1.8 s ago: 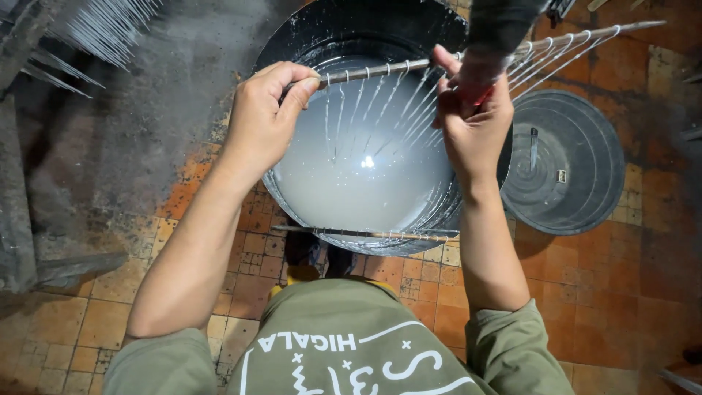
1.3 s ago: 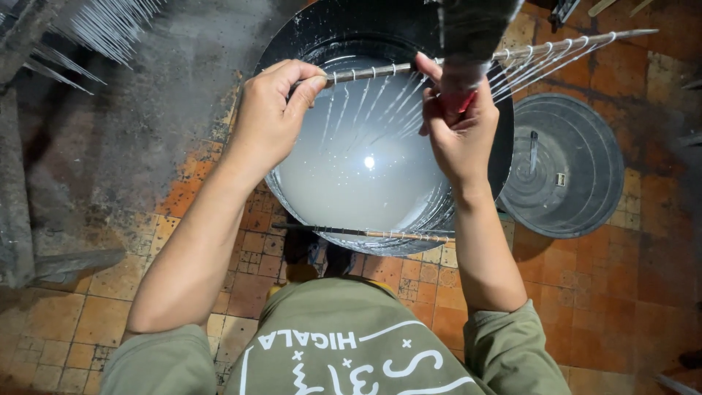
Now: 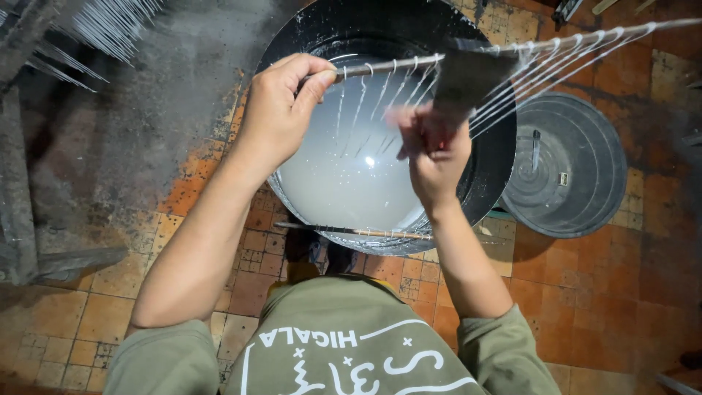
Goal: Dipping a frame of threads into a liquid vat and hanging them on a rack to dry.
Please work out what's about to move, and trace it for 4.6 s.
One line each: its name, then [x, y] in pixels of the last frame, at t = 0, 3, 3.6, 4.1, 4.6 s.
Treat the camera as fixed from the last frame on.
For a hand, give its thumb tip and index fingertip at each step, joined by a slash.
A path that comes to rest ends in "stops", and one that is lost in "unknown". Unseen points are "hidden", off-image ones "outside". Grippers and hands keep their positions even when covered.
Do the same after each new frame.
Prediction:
dark wooden rod with hanging white threads: [439, 59] outside outside outside outside
metal scraper with red and wood handle: [455, 99] outside [67, 132] outside outside
left hand: [329, 74]/[335, 81] outside unknown
right hand: [406, 126]/[418, 115] [8, 208]/[26, 200] [62, 149]/[91, 143] outside outside

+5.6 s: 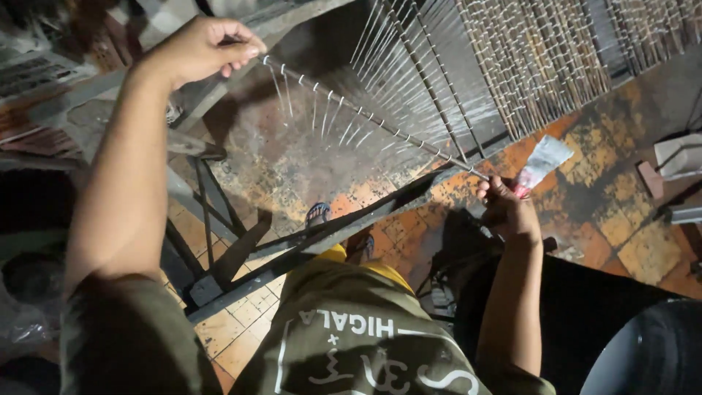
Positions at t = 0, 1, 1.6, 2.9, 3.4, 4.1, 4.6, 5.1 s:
dark wooden rod with hanging white threads: [367, 116] [388, 106] [388, 107] [385, 119] [396, 117] stops
metal scraper with red and wood handle: [532, 173] [524, 186] [515, 189] [487, 180] [478, 162] [331, 73] [323, 109] [350, 101]
left hand: [255, 54]/[264, 54] [382, 122]/[384, 75] [298, 2]/outside unknown
right hand: [494, 177]/[487, 189] [493, 183]/[482, 188] [486, 186]/[476, 192] [459, 167]/[459, 176] [468, 152]/[448, 156] [405, 131]/[407, 122] [422, 118]/[424, 112] [422, 123]/[425, 115]

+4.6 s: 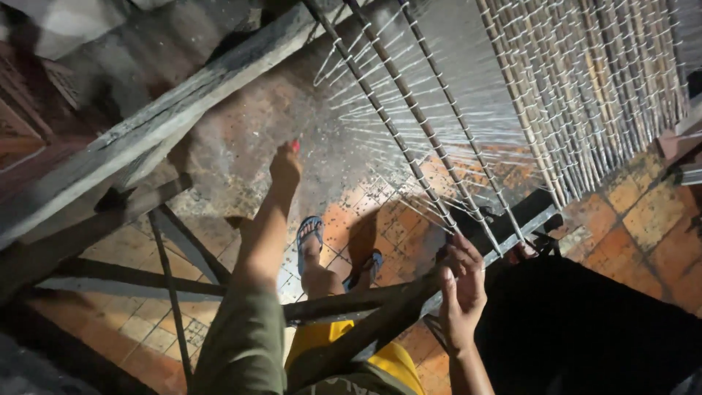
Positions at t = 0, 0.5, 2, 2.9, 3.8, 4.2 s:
metal scraper with red and wood handle: [295, 146] [330, 148] [373, 283] outside outside outside
left hand: [298, 152]/[293, 146] [326, 157]/[327, 147] [368, 310]/[353, 296] outside outside outside
right hand: [447, 271]/[448, 252] [446, 269]/[448, 253] outside outside outside outside

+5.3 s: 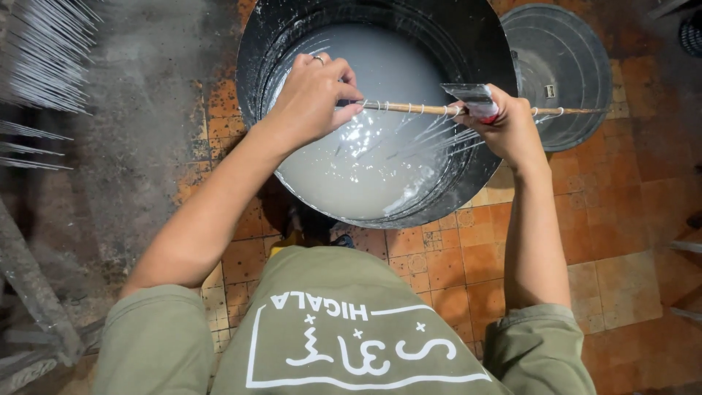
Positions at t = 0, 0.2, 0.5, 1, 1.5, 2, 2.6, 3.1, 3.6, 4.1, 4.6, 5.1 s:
light wooden rod with dark end and white threads: [422, 109] [419, 109] [422, 113] [423, 119] [417, 119] [426, 122] [422, 106] [429, 108] [424, 110] [421, 44] [404, 66] [391, 120]
metal scraper with red and wood handle: [480, 106] [480, 107] [485, 111] [481, 114] [474, 115] [473, 115] [514, 97] [491, 105] [486, 113] [508, 88] [460, 155] [424, 173]
left hand: [362, 110]/[361, 98] [369, 112]/[373, 96] [365, 111]/[365, 100] [398, 128]/[401, 106] [387, 106]/[390, 82] [357, 118]/[353, 111] [347, 108]/[343, 100] [345, 104]/[342, 95] [394, 113]/[389, 108] [388, 56]/[384, 48] [371, 73]/[367, 69] [363, 133]/[362, 131]
right hand: [454, 120]/[457, 109] [453, 121]/[455, 112] [457, 125]/[460, 114] [452, 132]/[453, 119] [446, 129]/[447, 118] [449, 133]/[450, 117] [487, 115]/[489, 99] [480, 116]/[484, 110] [477, 125]/[478, 130] [483, 86]/[493, 65] [439, 149]/[440, 154] [409, 169]/[416, 172]

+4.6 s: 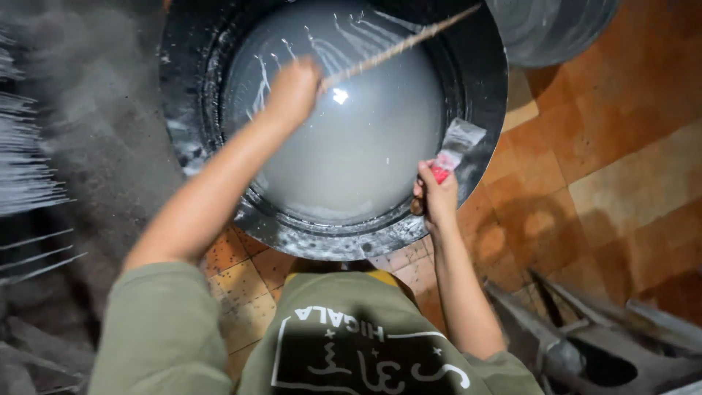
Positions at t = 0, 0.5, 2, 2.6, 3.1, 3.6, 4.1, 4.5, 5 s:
light wooden rod with dark end and white threads: [351, 72] [361, 122] [367, 119] [369, 122] [365, 109] [361, 115] [348, 83] [297, 91] [256, 107]
metal scraper with red and wood handle: [445, 163] [413, 180] [404, 184] [402, 187] [403, 187] [404, 183] [507, 109] [476, 34] [526, 58]
left hand: [319, 88]/[312, 85] [339, 138]/[336, 136] [344, 137]/[342, 135] [345, 140]/[342, 137] [344, 130]/[341, 127] [344, 131]/[341, 128] [325, 101]/[320, 102] [264, 105]/[271, 106] [220, 134]/[240, 123]
right hand: [420, 163]/[423, 167] [396, 182]/[404, 181] [389, 187]/[395, 184] [387, 189]/[394, 187] [389, 190]/[394, 189] [389, 186]/[394, 185] [465, 118]/[467, 114] [460, 60]/[456, 32] [488, 90]/[498, 75]

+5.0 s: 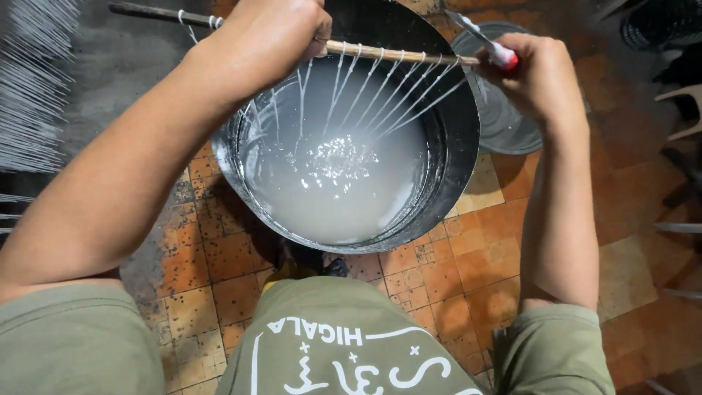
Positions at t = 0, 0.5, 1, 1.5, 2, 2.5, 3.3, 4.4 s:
light wooden rod with dark end and white threads: [324, 45] [330, 57] [338, 79] [338, 88] [340, 99] [329, 96] [326, 102] [362, 103]
metal scraper with red and wood handle: [496, 52] [487, 66] [454, 88] [460, 96] [461, 100] [471, 97] [479, 101] [503, 100]
left hand: [291, 59]/[309, 55] [300, 50]/[307, 64] [331, 75]/[331, 85] [342, 91]/[338, 92] [365, 111]/[362, 94] [295, 96]/[294, 73] [277, 97]/[277, 82] [248, 91]/[248, 88]
right hand: [472, 71]/[479, 62] [466, 87]/[465, 69] [434, 107]/[438, 85] [446, 119]/[450, 111] [447, 124]/[449, 115] [454, 124]/[455, 114] [462, 129]/[462, 119] [479, 121]/[482, 106]

